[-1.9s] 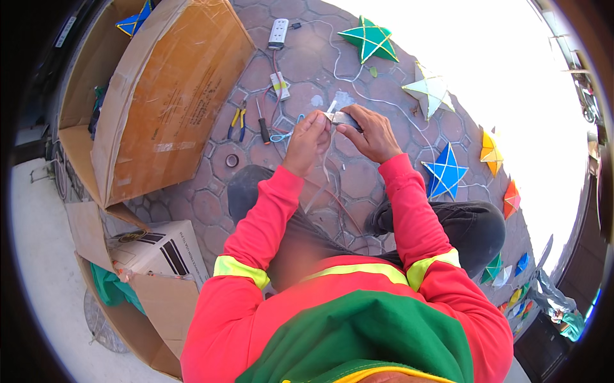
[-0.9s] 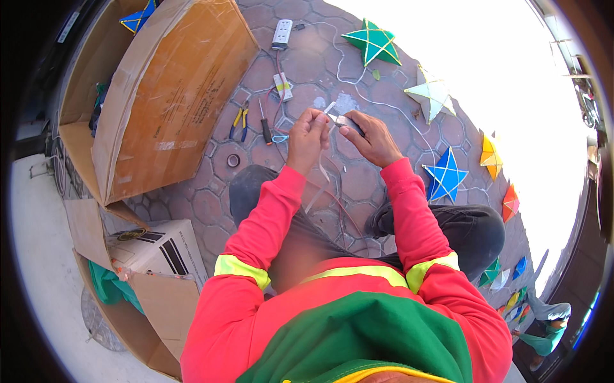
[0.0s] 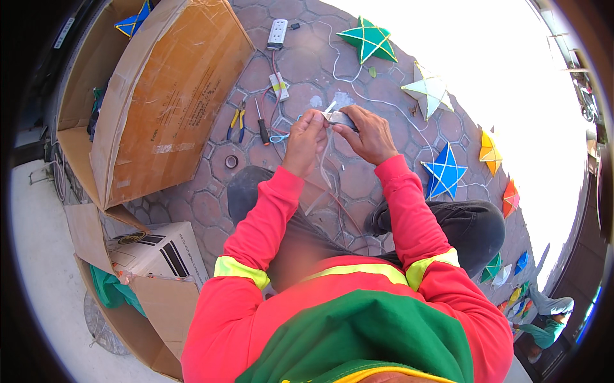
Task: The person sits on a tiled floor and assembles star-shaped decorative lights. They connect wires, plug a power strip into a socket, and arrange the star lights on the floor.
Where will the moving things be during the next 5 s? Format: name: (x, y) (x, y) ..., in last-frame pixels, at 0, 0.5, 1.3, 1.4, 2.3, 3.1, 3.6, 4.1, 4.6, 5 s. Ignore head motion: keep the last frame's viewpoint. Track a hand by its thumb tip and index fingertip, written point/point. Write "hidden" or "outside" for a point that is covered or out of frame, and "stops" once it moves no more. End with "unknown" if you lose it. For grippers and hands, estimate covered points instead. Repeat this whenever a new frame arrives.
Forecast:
white two-core electrical cable: (324, 158) (322, 161) (322, 163) (323, 164) (317, 163) (318, 165) (318, 165) (319, 164) (315, 169) (316, 169)

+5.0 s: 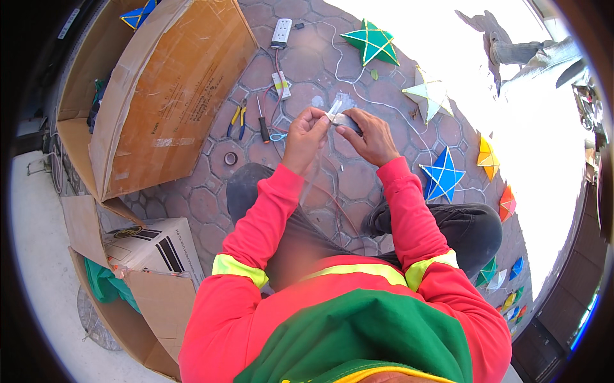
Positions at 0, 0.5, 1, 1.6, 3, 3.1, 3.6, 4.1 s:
grey utility knife: (346, 122) (351, 122) (351, 125) (348, 123) (364, 176) stops
white two-core electrical cable: (317, 168) (319, 165) (315, 168) (310, 174) (307, 190) stops
left hand: (326, 118)/(328, 118) (326, 118)/(329, 118) (328, 119)/(331, 120) (327, 118)/(328, 118) (334, 127)/(336, 128) (338, 132)/(337, 132) (349, 135)/(349, 140) (348, 132)/(346, 136)
right hand: (338, 128)/(346, 117) (343, 128)/(350, 117) (342, 131)/(347, 123) (339, 129)/(346, 119) (350, 126)/(345, 121) (348, 133)/(350, 129) (369, 138)/(364, 131) (359, 139)/(359, 130)

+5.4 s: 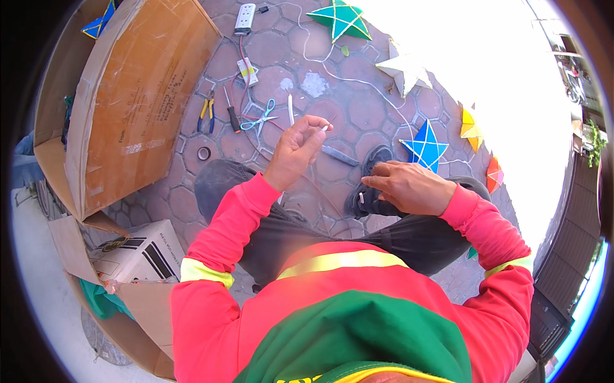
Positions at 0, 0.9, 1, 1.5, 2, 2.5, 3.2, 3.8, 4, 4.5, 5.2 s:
white two-core electrical cable: (292, 115) (317, 109) (321, 110) (317, 106) (303, 105) (328, 103) (338, 141) (346, 146) stops
left hand: (321, 135)/(326, 132) (336, 131)/(339, 131) (339, 133)/(342, 133) (340, 125)/(340, 127) (341, 127)/(341, 125) (340, 128)/(342, 124) (343, 126)/(339, 111) (333, 120)/(332, 108) (327, 122)/(329, 115) (325, 125)/(327, 120) (326, 120)/(327, 111)
right hand: (384, 190)/(370, 178) (356, 132)/(353, 120) (358, 134)/(355, 122) (353, 124)/(359, 120) (352, 126)/(358, 135) (355, 116)/(357, 110) (344, 121)/(342, 122) (343, 117)/(338, 115) (339, 122)/(333, 123) (337, 128)/(332, 128) (341, 123)/(337, 118)

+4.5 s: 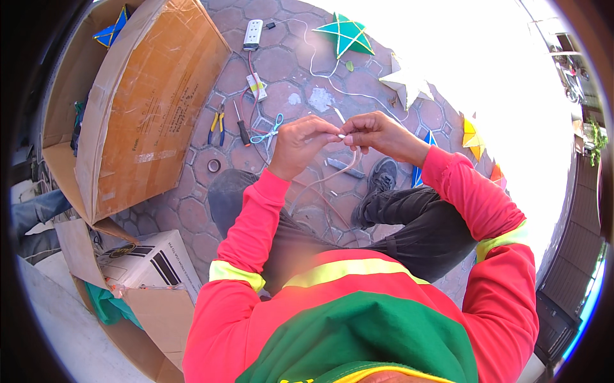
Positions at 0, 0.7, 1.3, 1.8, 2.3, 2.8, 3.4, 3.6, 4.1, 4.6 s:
white two-core electrical cable: (352, 161) (356, 160) (354, 154) (356, 157) (341, 155) (342, 150) (339, 151) (345, 151) (345, 152) (351, 159)
left hand: (333, 138)/(336, 133) (335, 133)/(335, 124) (334, 131)/(333, 126) (333, 136)/(333, 131) (326, 116)/(326, 108) (329, 120)/(327, 110) (317, 115)/(322, 116) (314, 120)/(322, 124) (320, 123)/(324, 122) (323, 124)/(327, 121)
right hand: (344, 140)/(340, 140) (348, 136)/(345, 130) (347, 136)/(345, 130) (346, 137)/(344, 132) (337, 147)/(333, 140) (343, 113)/(334, 117) (338, 132)/(337, 125) (339, 131)/(335, 124) (335, 131)/(333, 128) (335, 132)/(335, 134)

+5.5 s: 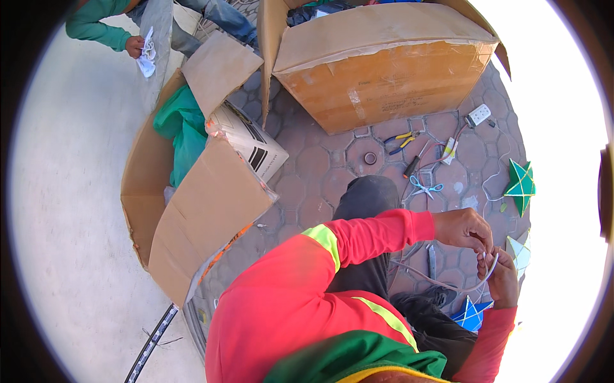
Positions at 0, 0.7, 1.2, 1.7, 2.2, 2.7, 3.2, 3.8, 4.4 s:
white two-core electrical cable: (475, 286) (463, 296) (478, 273) (477, 235) (471, 281) (451, 269) (435, 258) (426, 249) (409, 250)
white power strip: (478, 116) (478, 116) (478, 116) (478, 116) (478, 116) (464, 178) (441, 205) stops
left hand: (480, 252)/(483, 253) (461, 284)/(466, 278) (483, 235)/(483, 233) (494, 197)/(492, 198) (435, 154)/(433, 141) (409, 211)/(413, 212) (387, 181)/(390, 178) (450, 213)/(449, 219) (426, 212)/(423, 215)
right hand: (489, 253)/(484, 255) (474, 277)/(469, 276) (487, 244)/(480, 244) (487, 236)/(475, 229) (494, 275)/(493, 269) (470, 266)/(472, 263) (455, 242)/(458, 244) (451, 219)/(452, 220) (427, 222)/(431, 223)

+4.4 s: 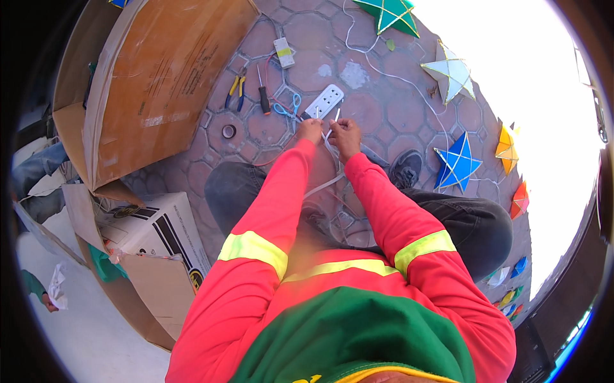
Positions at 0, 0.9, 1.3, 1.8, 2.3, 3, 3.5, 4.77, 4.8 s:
white two-core electrical cable: (337, 163) (322, 152) (320, 152) (316, 148) (311, 146) (329, 180) (335, 175) (415, 274) (415, 274)
left hand: (318, 119)/(320, 124) (312, 117)/(304, 119) (310, 117)/(303, 119) (313, 116)/(302, 117) (307, 117)/(298, 118) (304, 104)/(300, 100) (303, 108)/(300, 99) (274, 79)/(261, 77) (275, 79)/(262, 77)
right hand: (328, 126)/(332, 123) (319, 119)/(319, 122) (317, 121)/(317, 123) (314, 119)/(314, 121) (312, 117)/(310, 120) (323, 115)/(330, 113) (324, 113)/(332, 111) (424, 155)/(432, 130) (425, 155)/(434, 130)

